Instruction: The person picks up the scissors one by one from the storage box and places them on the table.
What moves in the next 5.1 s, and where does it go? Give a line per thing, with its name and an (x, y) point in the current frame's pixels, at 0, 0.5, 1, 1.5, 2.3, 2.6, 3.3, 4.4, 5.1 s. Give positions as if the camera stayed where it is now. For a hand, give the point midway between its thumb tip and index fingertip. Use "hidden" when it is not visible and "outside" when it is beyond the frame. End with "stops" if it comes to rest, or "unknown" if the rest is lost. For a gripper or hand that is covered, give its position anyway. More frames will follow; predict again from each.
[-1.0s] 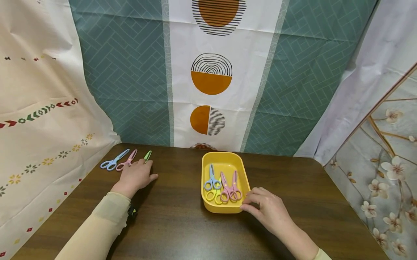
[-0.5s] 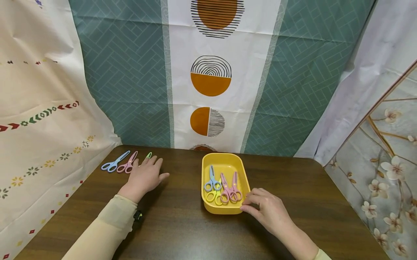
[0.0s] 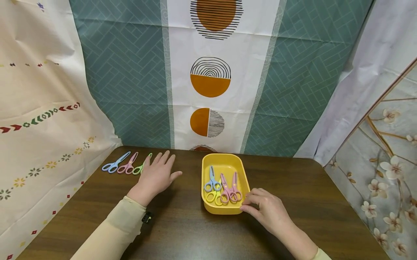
blue scissors: (212, 181) (212, 181) (212, 181) (212, 181) (212, 181) (212, 181) (212, 181) (212, 181) (213, 171)
left hand: (175, 164) (186, 167) (199, 170) (212, 175) (228, 183) (230, 187) (223, 198) stops

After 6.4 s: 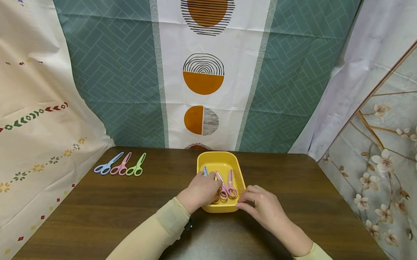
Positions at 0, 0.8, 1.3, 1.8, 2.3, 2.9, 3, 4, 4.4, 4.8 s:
blue scissors: (206, 172) (207, 172) (206, 173) (205, 173) (205, 171) (205, 172) (206, 173) (219, 176) stops

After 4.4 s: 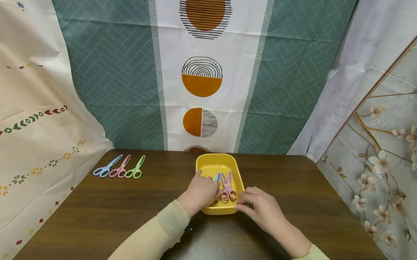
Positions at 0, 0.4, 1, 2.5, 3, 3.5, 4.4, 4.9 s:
blue scissors: (216, 178) (217, 178) (219, 176) (204, 168) (194, 163) (190, 163) (183, 166) (180, 167)
left hand: (215, 194) (216, 195) (214, 191) (200, 181) (192, 176) (187, 175) (179, 177) (176, 178)

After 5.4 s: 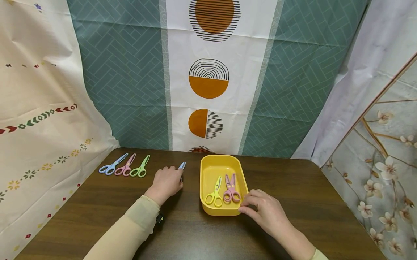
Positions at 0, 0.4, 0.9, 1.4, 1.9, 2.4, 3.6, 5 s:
blue scissors: (181, 168) (177, 168) (177, 168) (176, 171) (174, 169) (165, 166) (157, 166) (156, 168)
left hand: (177, 180) (175, 179) (176, 182) (177, 188) (175, 187) (169, 183) (162, 182) (183, 168)

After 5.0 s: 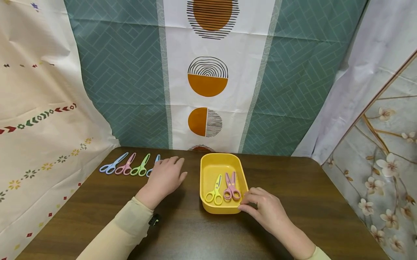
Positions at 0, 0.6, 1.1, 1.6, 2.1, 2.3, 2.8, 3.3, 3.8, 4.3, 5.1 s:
pink scissors: (229, 187) (229, 187) (229, 187) (229, 187) (229, 181) (228, 181) (226, 180) (229, 180) stops
left hand: (182, 167) (213, 176) (226, 186) (228, 191) (231, 195) (233, 195) (230, 198) (230, 199) (227, 200) (226, 199) (226, 195)

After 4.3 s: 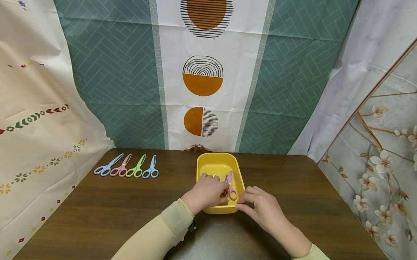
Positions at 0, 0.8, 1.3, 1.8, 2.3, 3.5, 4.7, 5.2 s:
pink scissors: (226, 180) (226, 178) (226, 174) (214, 172) (204, 172) (183, 166) (178, 172) (177, 174)
left hand: (222, 199) (222, 195) (225, 189) (214, 189) (204, 188) (184, 179) (179, 188) (181, 192)

